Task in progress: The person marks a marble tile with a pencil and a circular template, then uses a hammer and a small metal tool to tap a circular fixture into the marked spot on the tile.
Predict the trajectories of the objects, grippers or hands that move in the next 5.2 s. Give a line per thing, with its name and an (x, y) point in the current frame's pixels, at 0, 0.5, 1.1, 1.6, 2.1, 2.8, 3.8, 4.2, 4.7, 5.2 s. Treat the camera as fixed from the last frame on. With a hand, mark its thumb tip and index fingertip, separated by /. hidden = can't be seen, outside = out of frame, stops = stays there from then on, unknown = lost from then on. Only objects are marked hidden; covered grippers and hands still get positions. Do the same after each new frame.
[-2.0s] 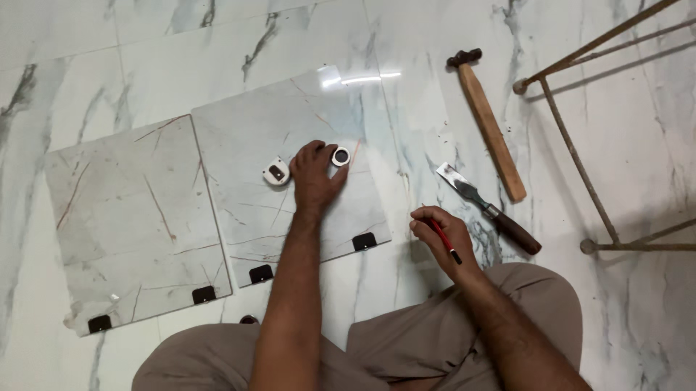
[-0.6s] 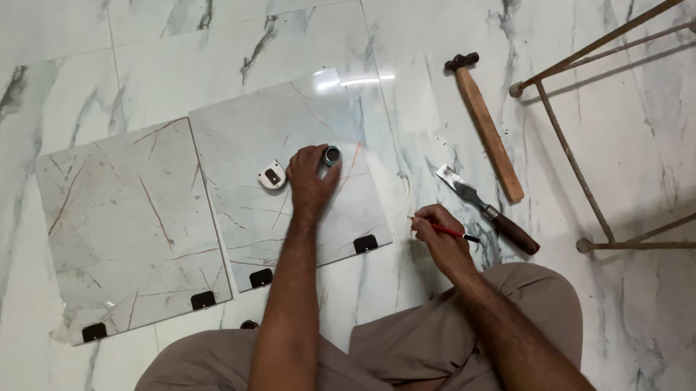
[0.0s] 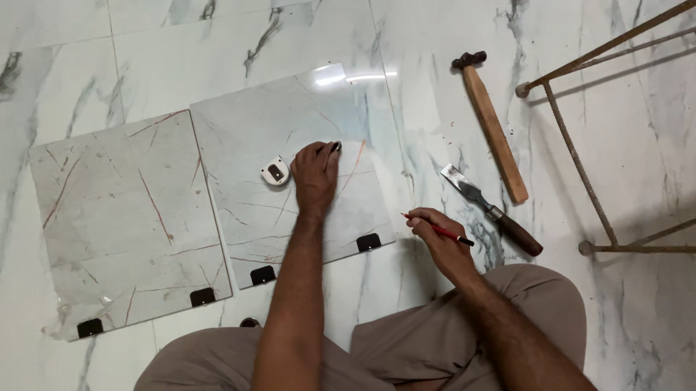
red pencil: (438, 229) (436, 230) (435, 232) (434, 234) (433, 235) (432, 236) (421, 248) (412, 289) (392, 319) (391, 302)
round metal ring fixture: (335, 149) (333, 156) (334, 156) (332, 156) (335, 164) (331, 158) (348, 164) (342, 169) (338, 178) (338, 177)
left hand: (336, 156)/(333, 146) (325, 150)/(328, 155) (324, 150)/(328, 157) (325, 152)/(327, 155) (332, 156)/(329, 161) (329, 155)/(328, 156) (352, 175)/(348, 163) (343, 182)/(342, 171) (338, 188)/(338, 179) (339, 188)/(339, 177)
right hand: (415, 223)/(410, 217) (414, 226)/(410, 222) (413, 227)/(410, 223) (411, 228)/(406, 225) (410, 229)/(406, 225) (410, 231)/(405, 227) (402, 242)/(395, 233) (397, 284)/(388, 272) (380, 308)/(381, 305) (380, 296)/(375, 283)

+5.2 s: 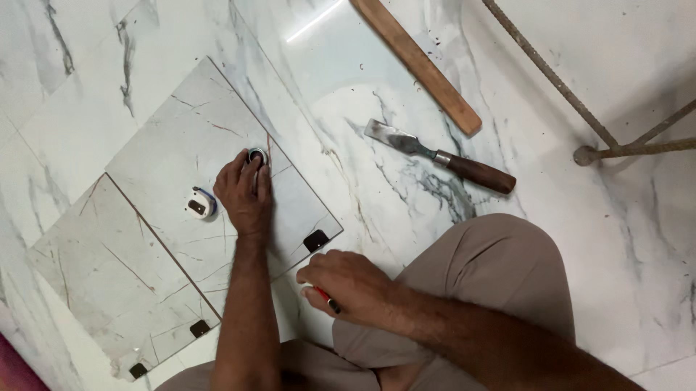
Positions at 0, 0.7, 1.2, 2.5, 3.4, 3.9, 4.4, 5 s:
red pencil: (323, 295) (322, 254) (331, 243) (337, 241) (314, 156) (308, 158) (312, 158) (311, 170)
round metal ring fixture: (257, 157) (249, 154) (252, 154) (256, 156) (270, 163) stops
left hand: (265, 168)/(258, 157) (258, 166)/(249, 156) (263, 167)/(252, 155) (268, 169)/(257, 156) (281, 177)/(268, 165) (283, 173)/(274, 163) stops
right hand: (307, 295)/(302, 280) (304, 258)/(305, 250) (314, 247)/(306, 231) (318, 246)/(317, 234) (299, 156)/(299, 151) (293, 159)/(294, 154) (298, 158)/(298, 153) (298, 169)/(298, 165)

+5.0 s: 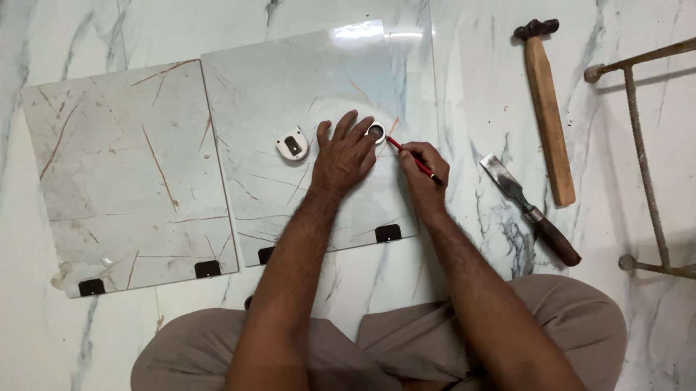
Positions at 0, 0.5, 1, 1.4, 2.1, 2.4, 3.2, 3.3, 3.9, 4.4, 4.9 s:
red pencil: (414, 161) (407, 170) (399, 175) (398, 174) (412, 167) (422, 160) (421, 90) (418, 85) (367, 80) (385, 75) (423, 82)
round metal ring fixture: (375, 133) (376, 133) (377, 132) (378, 132) (379, 133) (380, 134) (384, 133) (384, 133) (386, 129) stops
left hand: (371, 150)/(375, 134) (371, 152)/(375, 135) (371, 153)/(377, 135) (372, 154)/(376, 134) (372, 153)/(377, 135) (374, 152)/(378, 134) (384, 152)/(384, 137) (384, 152)/(384, 136) (385, 149)/(383, 140) stops
right hand: (404, 154)/(402, 150) (399, 164)/(399, 157) (392, 169)/(392, 161) (391, 171)/(389, 160) (404, 162)/(403, 155) (411, 154)/(409, 150) (403, 102)/(406, 108) (400, 98)/(403, 104) (361, 98)/(375, 105) (376, 90)/(386, 98) (405, 90)/(404, 103)

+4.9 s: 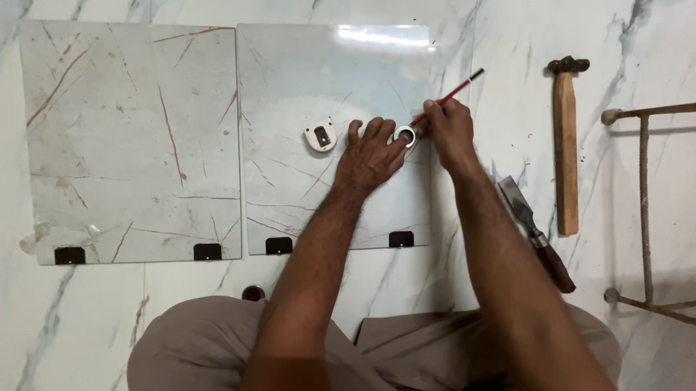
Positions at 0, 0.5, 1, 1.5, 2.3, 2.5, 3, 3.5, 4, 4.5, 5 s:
red pencil: (447, 98) (458, 112) (404, 80) (375, 89) (383, 198) (371, 184) (381, 175) (448, 212) (496, 228) (456, 215) (465, 213)
round metal ring fixture: (406, 137) (406, 137) (406, 134) (403, 135) (398, 137) (397, 137) (398, 138) (403, 130) (407, 201) (411, 269) (411, 269)
white tape measure: (320, 136) (320, 136) (320, 136) (320, 136) (320, 136) (320, 136) (320, 136) (320, 136) (320, 136) (335, 134) (256, 199)
left hand: (397, 152)/(401, 140) (398, 154)/(403, 138) (398, 155)/(395, 150) (395, 153)/(400, 135) (382, 142)/(378, 149) (387, 139)/(380, 139) (384, 142)/(377, 145) (390, 146)/(397, 135) (407, 264)/(405, 257) (342, 146)/(342, 114) (169, 244)/(145, 222)
right hand: (428, 102)/(423, 114) (442, 110)/(436, 120) (393, 96)/(403, 104) (375, 108)/(383, 111) (377, 188)/(385, 172) (369, 185)/(373, 162) (375, 187)/(382, 165) (440, 212)/(447, 193) (485, 227)/(484, 222) (456, 229)/(456, 220) (468, 226)/(468, 219)

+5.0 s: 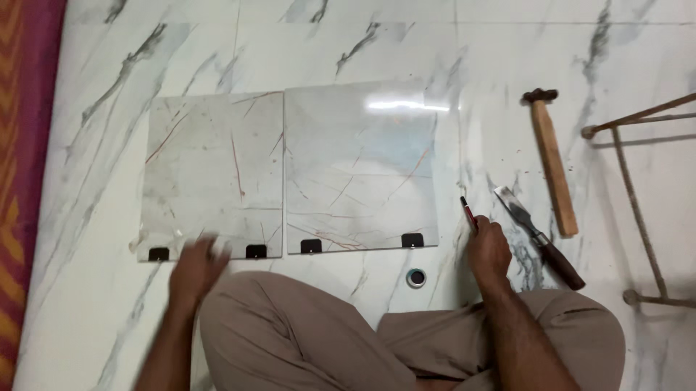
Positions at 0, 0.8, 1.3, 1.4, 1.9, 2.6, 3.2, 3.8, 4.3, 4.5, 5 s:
red pencil: (471, 218) (457, 217) (470, 191) (474, 189) (619, 252) outside outside outside (585, 390) outside outside
white tape measure: (294, 209) (208, 293) (208, 293) (208, 293) hidden hidden hidden hidden hidden hidden hidden
light grey marble tile with two black hinges: (361, 166) (365, 152) (370, 141) (364, 139) (462, 169) (473, 286) (444, 271) (442, 279) (445, 278) stops
left hand: (230, 250)/(214, 237) (305, 255)/(297, 228) (308, 250)/(302, 226) (305, 246)/(299, 225) (292, 196)/(284, 176) (425, 229)/(408, 248) (415, 234)/(385, 261) (413, 242)/(385, 255) (414, 242)/(384, 257) stops
right hand: (475, 229)/(476, 224) (449, 226)/(455, 220) (452, 198)/(457, 208) (453, 198)/(454, 205) (570, 252)/(560, 251) outside (564, 351)/(572, 350) (555, 350)/(564, 347) stops

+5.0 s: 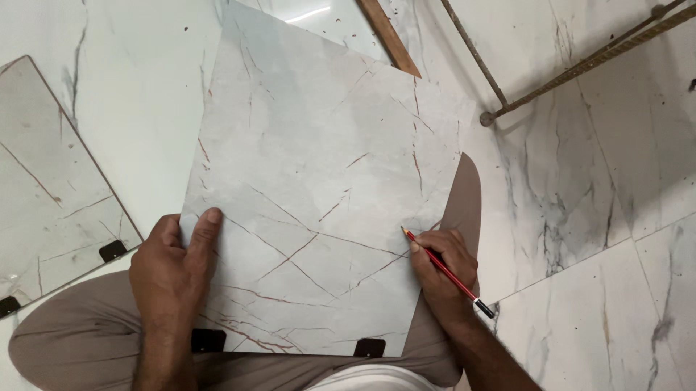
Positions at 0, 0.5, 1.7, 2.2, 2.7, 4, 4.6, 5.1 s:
red pencil: (447, 273) (452, 279) (448, 272) (446, 274) (456, 279) (290, 197) (273, 204) (257, 212)
light grey marble tile with two black hinges: (318, 199) (318, 199) (317, 200) (317, 200) (317, 198) (68, 158) (167, 98) (159, 93)
left hand: (217, 211)/(202, 238) (219, 210)/(202, 245) (219, 213)/(200, 248) (217, 216)/(202, 241) (218, 214)/(204, 240) outside (71, 113)/(51, 113) (39, 54)/(36, 46)
right hand: (414, 245)/(419, 240) (418, 251)/(421, 247) (417, 244)/(422, 238) (413, 247)/(416, 242) (421, 252)/(422, 249) (257, 196)/(248, 170) (254, 192)/(253, 190) (219, 212)/(221, 218)

